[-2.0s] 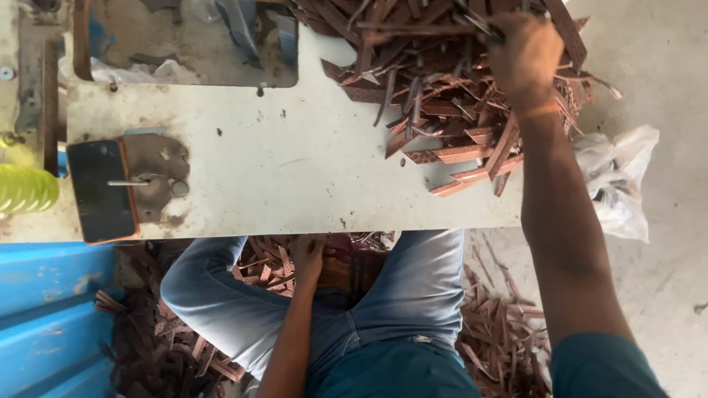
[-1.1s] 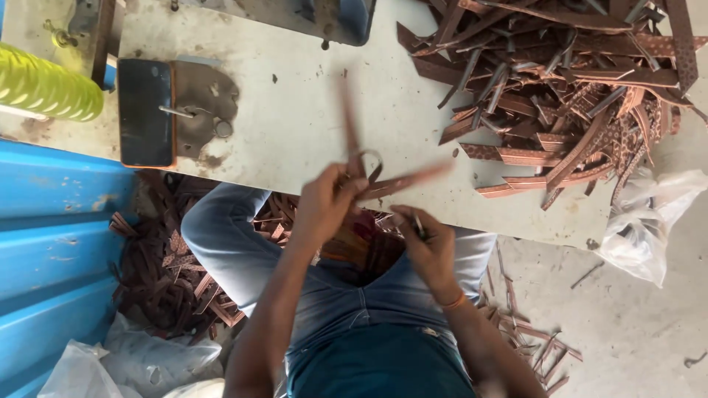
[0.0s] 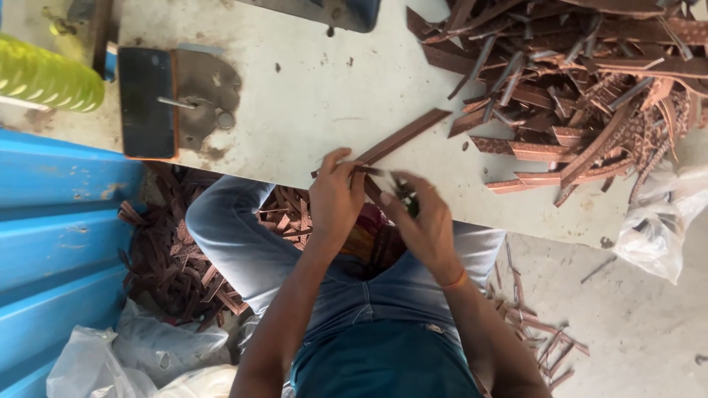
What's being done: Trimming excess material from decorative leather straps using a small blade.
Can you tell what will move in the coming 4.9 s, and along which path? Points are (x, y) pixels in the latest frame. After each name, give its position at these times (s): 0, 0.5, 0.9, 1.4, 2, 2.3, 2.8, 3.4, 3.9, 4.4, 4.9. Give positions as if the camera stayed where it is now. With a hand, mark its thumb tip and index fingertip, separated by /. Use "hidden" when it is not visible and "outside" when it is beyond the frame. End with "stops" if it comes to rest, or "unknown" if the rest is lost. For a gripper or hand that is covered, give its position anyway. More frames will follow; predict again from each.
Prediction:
small thread snips: (405, 195) (399, 193) (387, 184) (386, 180) stops
left hand: (363, 168)/(359, 163) (366, 169)/(363, 170) (367, 169)/(365, 171) (360, 166)/(358, 171) (367, 171)/(365, 171) (355, 163)/(355, 165) (356, 162)/(357, 166) (359, 164)/(359, 170) (352, 160)/(356, 162) (355, 162)/(358, 166) (344, 162)/(346, 165)
right hand: (387, 195)/(403, 171) (388, 195)/(398, 178) (389, 189)/(388, 174) (391, 187)/(387, 172) (385, 177)/(386, 167) (384, 176)/(383, 168) (385, 179)/(386, 167) (386, 183)/(384, 169) (385, 182)/(384, 170) (383, 177)/(379, 165) (382, 181)/(385, 169)

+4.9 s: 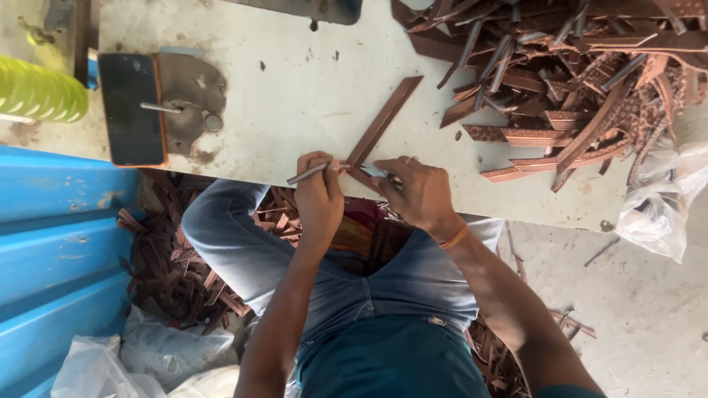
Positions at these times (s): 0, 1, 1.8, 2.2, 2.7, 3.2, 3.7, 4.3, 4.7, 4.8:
small thread snips: (377, 171) (365, 171) (363, 174) (368, 176) (375, 202) (488, 154) (663, 79) (407, 224) (451, 198) (457, 197)
thin leather offcut strip: hidden hidden hidden (282, 167) (297, 233) hidden hidden hidden hidden hidden
V-shaped brown leather strap: hidden hidden hidden hidden hidden hidden hidden (367, 177) (332, 152) (333, 149)
left hand: (335, 161)/(338, 163) (329, 160)/(334, 162) (322, 158)/(331, 159) (298, 162)/(305, 165) (269, 220)/(274, 218) (342, 198)/(344, 192) (350, 206)/(351, 203) (366, 189)/(369, 173) (325, 177)/(327, 143) (322, 175)/(316, 144)
right hand: (374, 178)/(377, 166) (365, 174)/(365, 170) (359, 178)/(362, 169) (366, 183)/(369, 170) (360, 207)/(361, 180) (524, 156)/(513, 144) (658, 71)/(659, 56) (392, 219)/(383, 205) (433, 192)/(430, 180) (439, 187)/(437, 176)

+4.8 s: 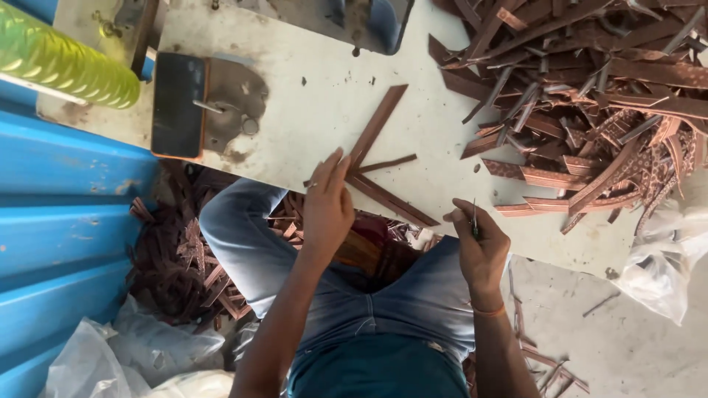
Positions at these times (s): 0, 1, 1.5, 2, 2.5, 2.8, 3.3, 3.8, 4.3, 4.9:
small thread snips: (475, 222) (433, 204) (426, 217) (408, 202) (401, 192) stops
V-shaped brown leather strap: (360, 164) (394, 163) (398, 170) (400, 167) (396, 164) stops
left hand: (346, 186)/(345, 157) (386, 180)/(381, 176) (386, 182)/(381, 184) (387, 184)/(384, 184) (388, 190)/(385, 187) (379, 179)/(379, 187) (388, 189)/(384, 188) (375, 179)/(377, 185) (382, 187)/(383, 189) (380, 183)/(378, 188)
right hand: (457, 211)/(456, 200) (415, 198)/(422, 181) (410, 211)/(420, 197) (411, 206)/(414, 192) (403, 197)/(407, 187) stops

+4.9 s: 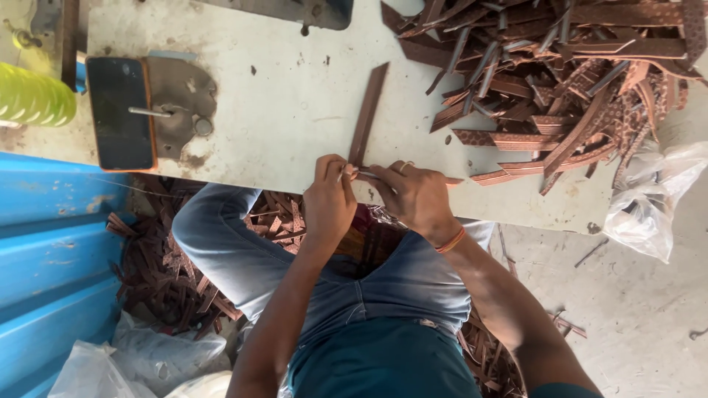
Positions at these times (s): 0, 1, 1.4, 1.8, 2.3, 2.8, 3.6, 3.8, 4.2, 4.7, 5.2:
small thread snips: (372, 175) (407, 198) (409, 186) (401, 188) (369, 171) (368, 173) (368, 170) (368, 168) (365, 170) (364, 174) (374, 177)
left hand: (349, 167)/(347, 173) (361, 160)/(348, 157) (357, 176)/(349, 173) (347, 168)/(343, 166) (352, 172)/(346, 170) (340, 165)/(340, 165) stops
right hand: (370, 179)/(373, 168) (388, 195)/(394, 175) (386, 184)/(396, 166) (385, 181)/(392, 164) (368, 174)/(366, 160) (370, 179)/(373, 168) (365, 172)/(368, 163) (367, 171)/(369, 166) (370, 174)/(370, 165) (367, 178)/(366, 171) (369, 181)/(372, 168)

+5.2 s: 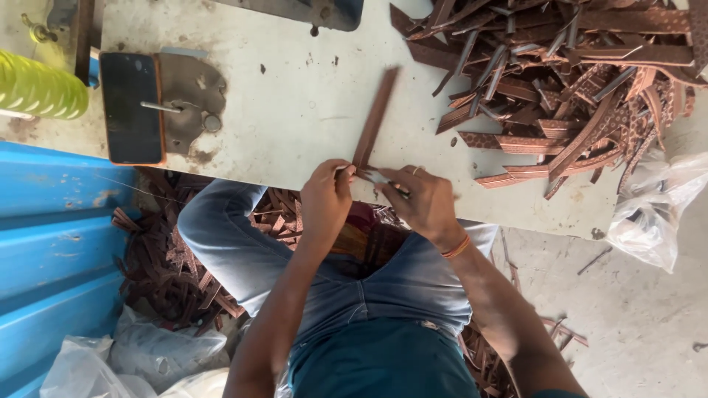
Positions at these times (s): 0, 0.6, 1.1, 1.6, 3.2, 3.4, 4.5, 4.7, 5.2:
small thread snips: (383, 181) (374, 177) (377, 171) (401, 181) (535, 295) (519, 271) (462, 186) (460, 183) (448, 177)
V-shaped brown leather strap: (366, 146) (370, 147) (382, 145) (393, 142) hidden hidden hidden hidden hidden
left hand: (351, 168)/(350, 168) (353, 177)/(352, 172) (359, 174)/(361, 170) (289, 184)/(297, 181) unknown
right hand: (378, 185)/(381, 172) (372, 177)/(371, 165) (377, 177)/(380, 169) (390, 187)/(402, 166) (522, 292)/(550, 270) unknown

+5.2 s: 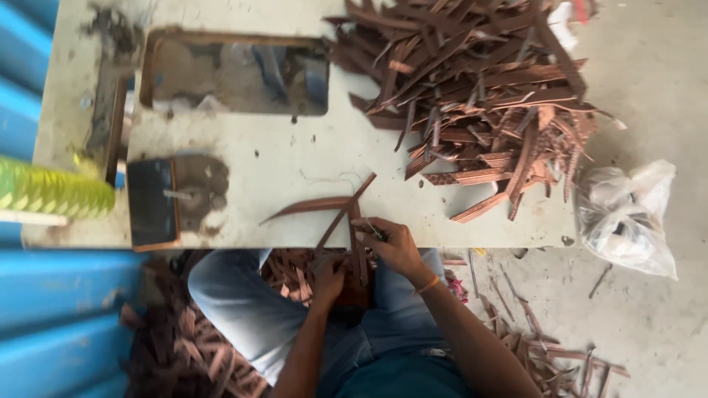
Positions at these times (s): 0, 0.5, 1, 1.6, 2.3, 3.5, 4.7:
small thread snips: (375, 231) (381, 228) (385, 228) (389, 193) (394, 199) (368, 183) (372, 220)
V-shaped brown leather strap: (348, 208) (355, 203) (353, 204) (343, 213) (343, 206) (332, 191) (338, 195)
left hand: (346, 263)/(342, 259) (344, 259)/(342, 253) (336, 262)/(333, 256) (320, 234)/(322, 226) (341, 219)/(336, 209) (338, 211)/(329, 204) (342, 203)/(335, 206)
right hand: (360, 235)/(355, 222) (368, 235)/(360, 221) (368, 230)/(364, 224) (387, 191)/(368, 186) (374, 199)/(370, 191) (357, 184)/(361, 163) (370, 223)/(361, 202)

